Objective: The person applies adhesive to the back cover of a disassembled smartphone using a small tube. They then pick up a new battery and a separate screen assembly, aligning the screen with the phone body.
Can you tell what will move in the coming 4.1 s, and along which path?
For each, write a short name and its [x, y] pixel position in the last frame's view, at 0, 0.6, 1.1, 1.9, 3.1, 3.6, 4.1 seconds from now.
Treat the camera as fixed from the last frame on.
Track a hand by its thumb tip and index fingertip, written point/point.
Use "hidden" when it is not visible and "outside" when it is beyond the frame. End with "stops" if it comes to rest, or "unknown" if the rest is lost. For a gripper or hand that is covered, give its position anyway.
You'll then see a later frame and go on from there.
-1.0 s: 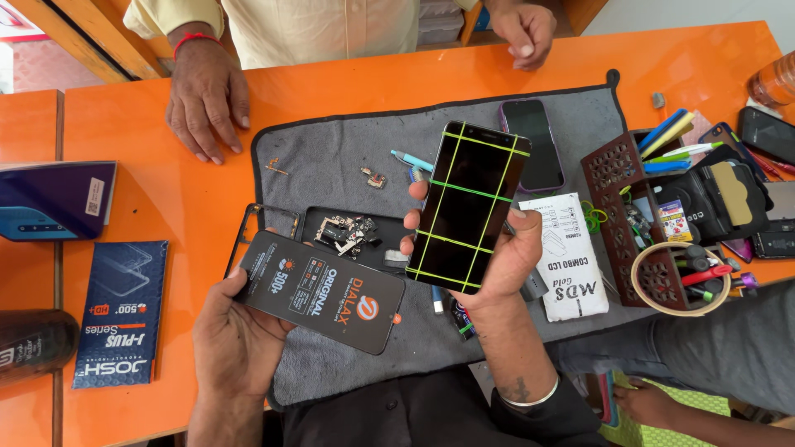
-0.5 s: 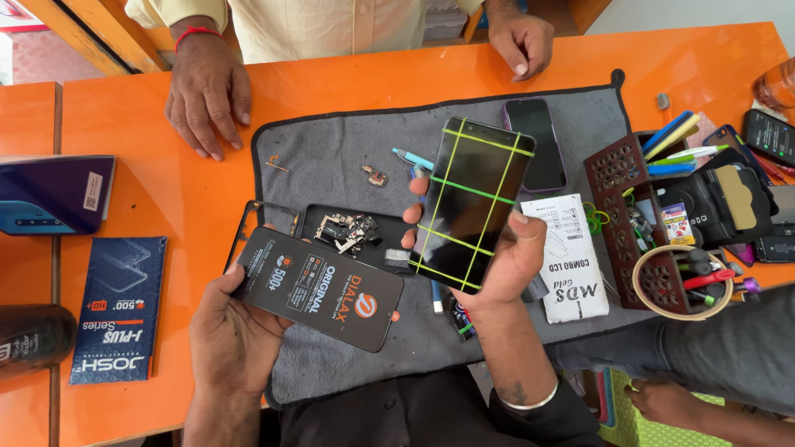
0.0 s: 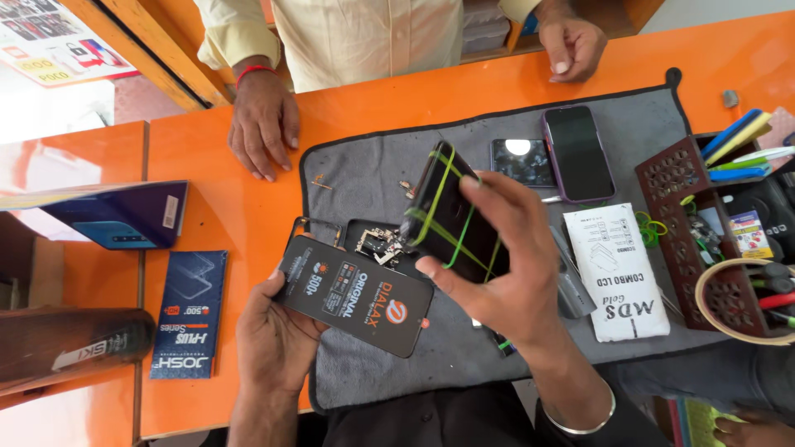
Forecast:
smartphone wrapped in green rubber bands: [455, 217] [474, 222] [486, 114] [360, 145] stops
black Dialax phone screen assembly: [354, 296] [361, 294] [364, 300] [368, 291] [380, 312] [362, 302] [356, 315]
left hand: [273, 274]/[309, 250] [284, 274]/[321, 250] [287, 281]/[323, 259] [285, 277]/[318, 248] [345, 301]/[350, 243] [370, 318]/[367, 294] [372, 331]/[368, 301]
right hand: [427, 264]/[472, 178] [548, 199]/[473, 175] [565, 98]/[510, 83] [558, 106]/[532, 94] [427, 297]/[425, 289] [389, 305]/[396, 281] [365, 303]/[374, 280]

